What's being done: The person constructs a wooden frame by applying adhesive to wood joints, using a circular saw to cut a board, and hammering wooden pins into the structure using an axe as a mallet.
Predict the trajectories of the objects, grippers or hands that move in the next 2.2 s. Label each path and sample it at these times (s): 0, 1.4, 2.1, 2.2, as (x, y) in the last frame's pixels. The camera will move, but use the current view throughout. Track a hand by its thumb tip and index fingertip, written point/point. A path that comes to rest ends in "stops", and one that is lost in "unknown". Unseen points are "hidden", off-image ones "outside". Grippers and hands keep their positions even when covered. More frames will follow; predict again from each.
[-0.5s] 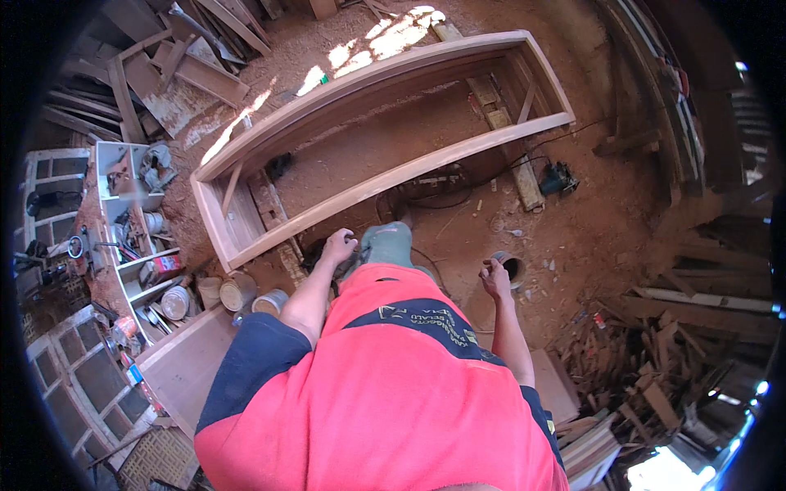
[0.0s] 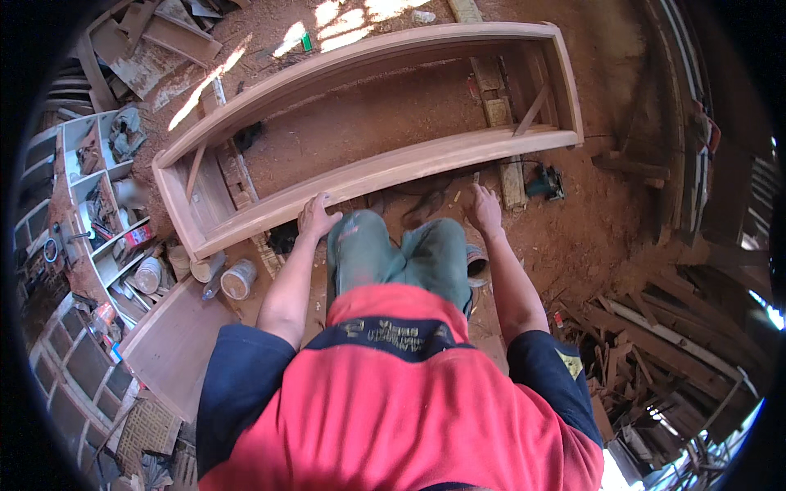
long curved wooden frame with corner braces: (391, 167) (404, 222) (402, 233) (400, 231)
left hand: (338, 215)/(325, 196) (317, 268)/(315, 244) (326, 253)/(301, 255) (324, 250)/(300, 252)
right hand: (466, 203)/(471, 185) (460, 231)/(464, 197) (461, 227)/(487, 204) (460, 224)/(486, 201)

